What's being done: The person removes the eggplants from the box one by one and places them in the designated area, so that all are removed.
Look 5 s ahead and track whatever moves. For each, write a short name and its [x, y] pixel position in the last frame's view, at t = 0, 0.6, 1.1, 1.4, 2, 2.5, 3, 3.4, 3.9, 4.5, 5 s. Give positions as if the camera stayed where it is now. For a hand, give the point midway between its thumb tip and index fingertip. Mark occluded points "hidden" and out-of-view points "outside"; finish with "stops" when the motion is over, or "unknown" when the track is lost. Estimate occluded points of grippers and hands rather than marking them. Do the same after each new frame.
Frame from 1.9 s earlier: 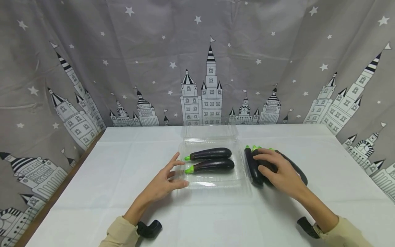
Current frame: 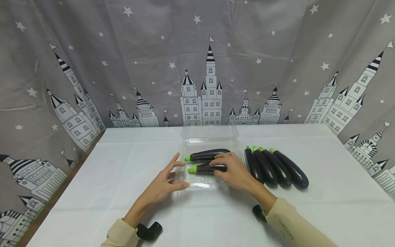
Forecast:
dark purple eggplant with green stem: [213, 168] [209, 168] [208, 169] [208, 169] [208, 167] [208, 164] [208, 164] [209, 160] [211, 158] [216, 153] [226, 155]
right hand: [205, 168] [206, 174] [206, 176] [207, 176] [204, 174] [203, 172] [203, 172] [203, 169] [204, 166] [208, 158] [218, 161]

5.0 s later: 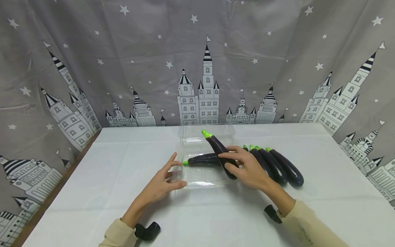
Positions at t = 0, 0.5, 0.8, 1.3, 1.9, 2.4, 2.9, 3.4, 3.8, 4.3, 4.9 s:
dark purple eggplant with green stem: [223, 154] [242, 156] [249, 156] [269, 153] [288, 152] [298, 155] [300, 158] [298, 160] [296, 162] stops
right hand: [215, 160] [233, 160] [240, 161] [260, 159] [279, 158] [289, 159] [290, 161] stops

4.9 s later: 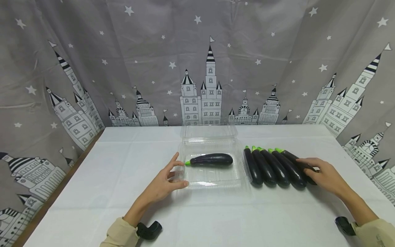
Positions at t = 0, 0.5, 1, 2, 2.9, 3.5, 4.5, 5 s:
right hand: [292, 164] [292, 164] [289, 161] [246, 166] [213, 168] [202, 163] [202, 169] [203, 169]

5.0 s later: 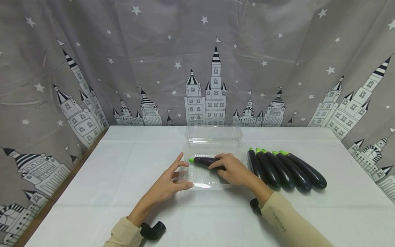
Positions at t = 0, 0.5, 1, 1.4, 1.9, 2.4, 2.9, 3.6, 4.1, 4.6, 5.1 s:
dark purple eggplant with green stem: [212, 163] [212, 161] [211, 159] [212, 156] [213, 153] [214, 153] [222, 150] [247, 152] [271, 150] [297, 151] [310, 153]
right hand: [207, 170] [205, 168] [204, 165] [205, 162] [206, 159] [207, 159] [215, 157] [239, 159] [262, 156] [287, 156] [301, 158]

